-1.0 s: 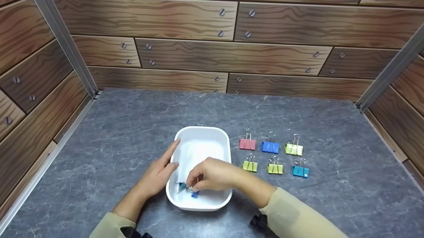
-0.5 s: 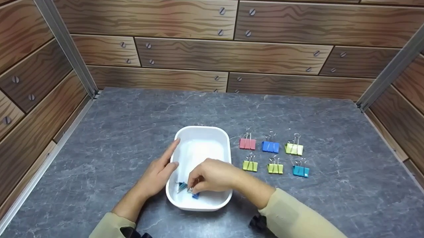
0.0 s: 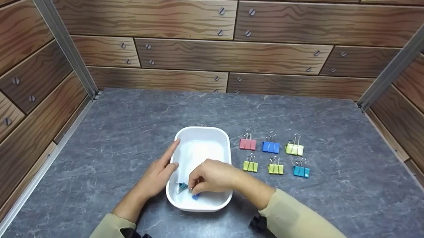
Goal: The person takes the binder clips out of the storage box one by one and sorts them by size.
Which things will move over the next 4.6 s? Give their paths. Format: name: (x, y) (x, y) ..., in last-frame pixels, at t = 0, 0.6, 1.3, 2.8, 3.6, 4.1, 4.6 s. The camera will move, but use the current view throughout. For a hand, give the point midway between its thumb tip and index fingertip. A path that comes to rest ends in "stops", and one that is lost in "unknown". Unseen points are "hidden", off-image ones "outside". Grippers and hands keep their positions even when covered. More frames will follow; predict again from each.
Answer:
small blue binder clip: (195, 196) (190, 188) (226, 173) (274, 188) (278, 191) stops
right hand: (199, 193) (198, 186) (233, 172) (280, 186) (282, 188) (281, 182) (248, 175)

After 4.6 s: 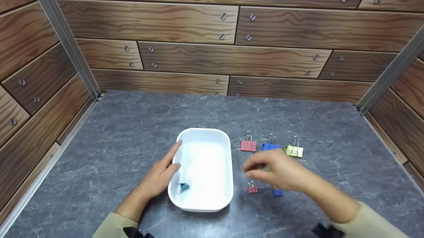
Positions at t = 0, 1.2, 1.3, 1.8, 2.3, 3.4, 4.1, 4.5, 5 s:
small teal binder clip: (184, 187) (184, 187) (184, 187) (186, 189) hidden (272, 168) (298, 177) (299, 188) (299, 192)
right hand: (249, 176) (189, 189) (189, 190) (193, 194) (195, 190) (278, 168) (305, 178) (305, 186) (305, 190)

